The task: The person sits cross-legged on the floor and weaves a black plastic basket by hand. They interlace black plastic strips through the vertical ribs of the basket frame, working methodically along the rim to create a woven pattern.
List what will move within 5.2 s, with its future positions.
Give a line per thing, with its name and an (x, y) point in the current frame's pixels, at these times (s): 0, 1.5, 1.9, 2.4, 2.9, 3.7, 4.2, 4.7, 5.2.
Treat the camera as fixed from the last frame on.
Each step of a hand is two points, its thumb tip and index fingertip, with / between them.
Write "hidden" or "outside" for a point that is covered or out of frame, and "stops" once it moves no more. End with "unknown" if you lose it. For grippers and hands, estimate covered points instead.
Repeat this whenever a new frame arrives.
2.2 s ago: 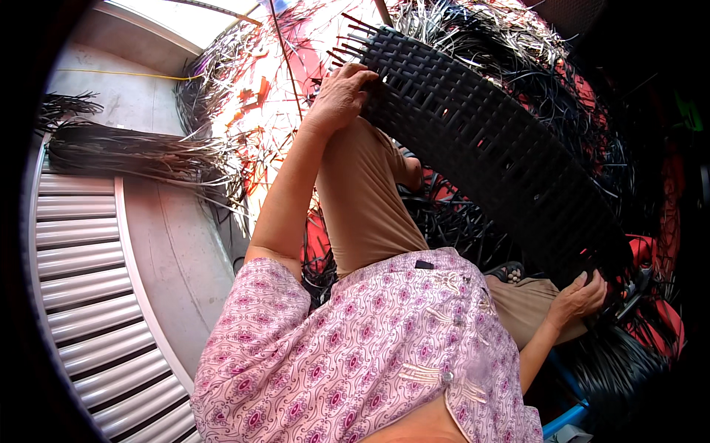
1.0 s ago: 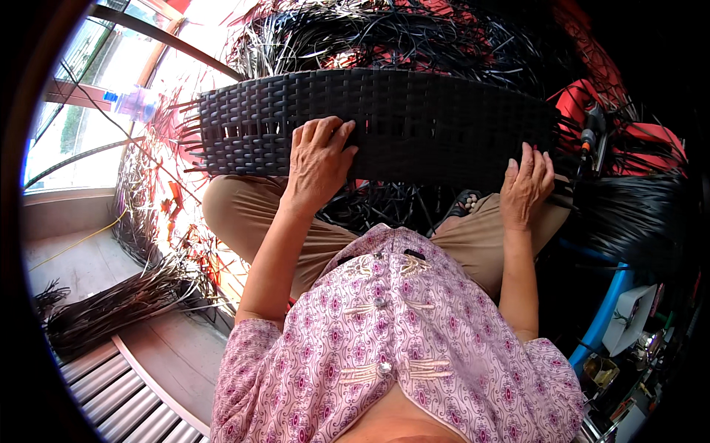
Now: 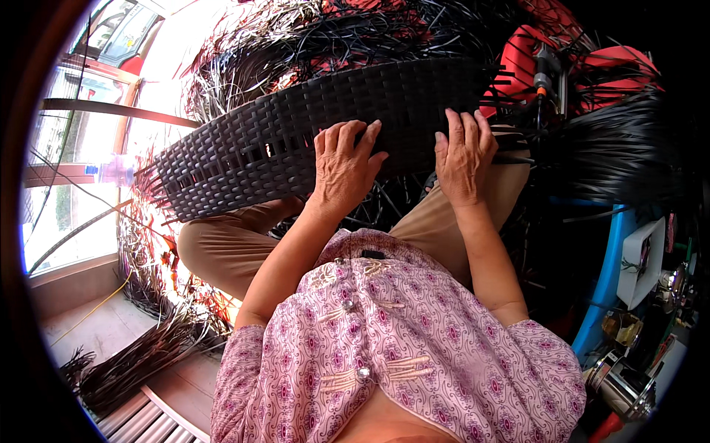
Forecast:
black woven basket panel: (327, 131) (311, 140) (305, 138) (297, 140) (287, 136) (276, 146) (266, 148) (256, 156) (257, 160)
left hand: (381, 157)/(378, 123) (385, 179)/(379, 127) (386, 186)/(373, 130) (335, 186)/(318, 142) (331, 194)/(305, 146) (293, 197)/(265, 158) (258, 203)/(234, 165) (251, 205)/(229, 172) (229, 202)/(208, 180)
right hand: (440, 134)/(450, 111) (437, 167)/(438, 117) (437, 169)/(437, 118) (366, 178)/(349, 139) (352, 185)/(328, 144) (310, 190)/(284, 161) (285, 196)/(254, 163) (285, 197)/(261, 168) (286, 199)/(259, 170)

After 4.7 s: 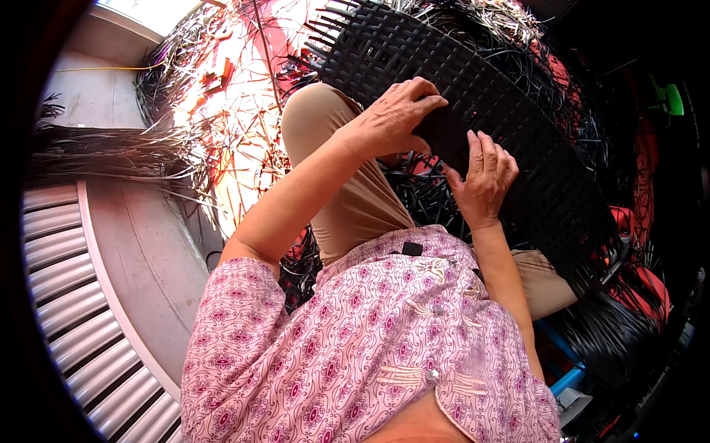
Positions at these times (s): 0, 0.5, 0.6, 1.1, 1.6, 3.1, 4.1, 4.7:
black woven basket panel: (477, 120) (469, 119) (470, 117) (461, 134) (458, 119) (455, 91) (459, 82) (460, 88)
left hand: (423, 142)/(442, 100) (404, 116)/(403, 78) (396, 99)/(389, 62) (374, 82)/(365, 56) (358, 52)/(345, 33) (539, 257)/(558, 232) (540, 257)/(562, 232) (546, 263)/(562, 237)
right hand: (449, 165)/(470, 132) (446, 167)/(470, 132) (446, 166)/(470, 132) (556, 203)/(584, 197) (578, 233)/(571, 232) (501, 333)/(499, 333) (497, 335)/(497, 333) (495, 331)/(494, 332)

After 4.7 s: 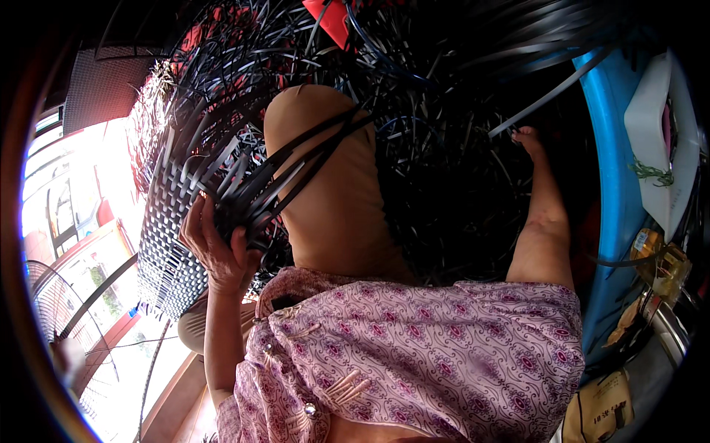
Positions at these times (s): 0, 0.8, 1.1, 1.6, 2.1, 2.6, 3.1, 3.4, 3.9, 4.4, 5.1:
black woven basket panel: (177, 227) (228, 206) stops
single black plastic strip: hidden (500, 106) (192, 234) (232, 305) (236, 280) (235, 288) (227, 280) (231, 278) (236, 295) (234, 283) (234, 283)
left hand: (239, 230)/(210, 202) (254, 226)/(217, 196) (229, 310)/(190, 310) (224, 324)/(218, 313) (223, 295)/(220, 291) (229, 296)/(224, 292) (204, 287)/(211, 281) (218, 295)/(213, 286) (222, 300)/(209, 298) (215, 296)/(205, 275) (223, 293)/(218, 286)
right hand: (509, 132)/(510, 133) (505, 118)/(497, 115) (232, 284)/(223, 257) (269, 285)/(254, 276) (282, 255)/(254, 224) (249, 293)/(243, 279) (252, 277)/(243, 270) (254, 270)/(254, 264) (256, 291)/(254, 286) (260, 281)/(254, 271) (253, 282)/(248, 273)

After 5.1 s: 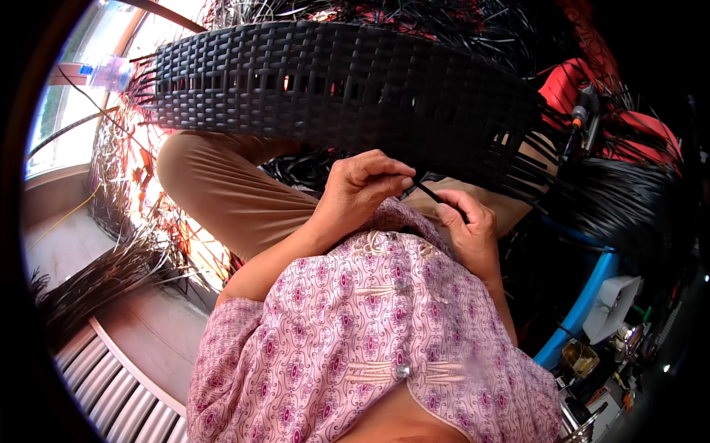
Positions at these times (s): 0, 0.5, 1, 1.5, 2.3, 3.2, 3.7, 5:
single black plastic strip: (426, 189) (438, 192) (473, 188) (518, 154) (504, 142) (510, 143) (509, 143) (503, 140)
left hand: (407, 184)/(412, 174) (428, 193)/(437, 183) (461, 181)/(465, 176) (484, 170)/(490, 150) (500, 170)/(483, 130) (507, 153)/(495, 136) (507, 158)/(485, 133) (495, 148)/(485, 136)
right hand: (440, 206)/(438, 195) (440, 202)/(441, 191) (476, 199)/(478, 192) (539, 164)/(537, 162) (518, 147)/(518, 147) stops

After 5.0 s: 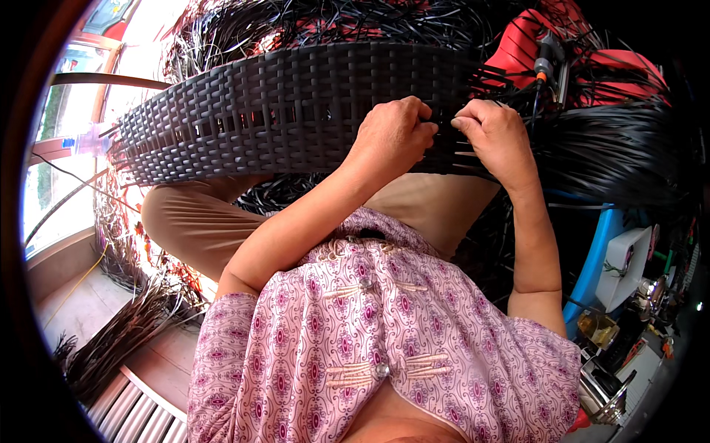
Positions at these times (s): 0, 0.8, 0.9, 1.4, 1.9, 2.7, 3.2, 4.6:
single black plastic strip: (443, 117) (448, 116) (448, 115) (426, 104) (407, 108) (409, 111) (405, 112) (341, 123)
left hand: (432, 129)/(422, 119) (426, 120)/(420, 120) (426, 119)/(421, 119) (386, 106)/(381, 106) (383, 106)/(383, 99) (396, 112)/(380, 85) (391, 110)/(378, 81) (325, 119)/(310, 92)
right hand: (458, 120)/(465, 119) (472, 121)/(475, 118) (470, 118)/(473, 116) (458, 114)/(460, 105) (430, 113)/(428, 113) (426, 112)/(428, 115) (420, 114)/(424, 116) (349, 127)/(348, 115)

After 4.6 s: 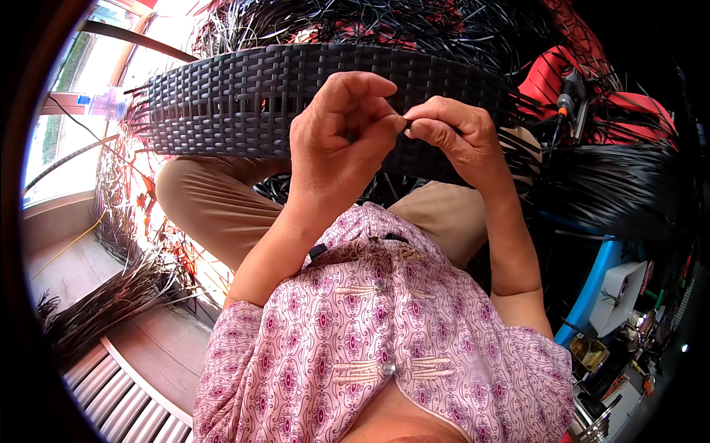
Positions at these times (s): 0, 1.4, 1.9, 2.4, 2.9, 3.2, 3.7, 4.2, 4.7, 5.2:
single black plastic strip: (405, 124) (414, 118) (409, 113) (403, 114) (358, 106) (373, 110) (387, 110) (384, 111) stops
left hand: (394, 117)/(385, 89) (402, 119)/(391, 94) (397, 123)/(385, 89) (392, 118)/(381, 94) (346, 116)/(338, 92) (356, 103)/(349, 85) (377, 112)/(362, 89) (368, 110)/(359, 91) unknown
right hand: (411, 129)/(407, 119) (426, 124)/(430, 122) (421, 113)/(424, 113) (412, 118)/(418, 115) (373, 114)/(374, 93) (387, 119)/(386, 115) (400, 118)/(400, 120) (398, 115)/(398, 116) (394, 115)/(395, 113) (389, 110)/(396, 111)

